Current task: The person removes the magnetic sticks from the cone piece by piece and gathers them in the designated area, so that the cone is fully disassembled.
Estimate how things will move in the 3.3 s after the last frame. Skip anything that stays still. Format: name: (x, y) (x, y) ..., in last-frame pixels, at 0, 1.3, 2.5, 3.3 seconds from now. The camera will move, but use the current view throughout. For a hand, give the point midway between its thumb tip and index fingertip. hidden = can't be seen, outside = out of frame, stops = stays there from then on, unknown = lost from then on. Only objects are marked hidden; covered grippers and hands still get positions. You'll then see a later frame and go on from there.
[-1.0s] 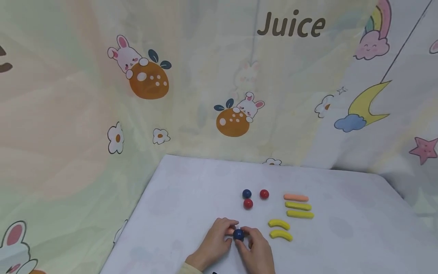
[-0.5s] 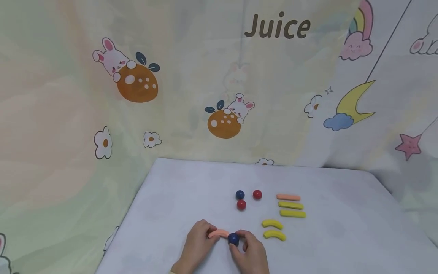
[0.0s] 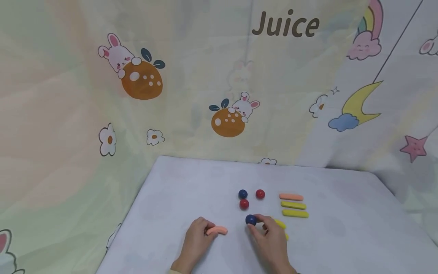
dark blue magnetic ball: (250, 220) (257, 204) stops
curved pink magnetic stick: (217, 229) (217, 229) (227, 234) (273, 246)
right hand: (252, 221) (260, 206) (232, 239) (282, 251)

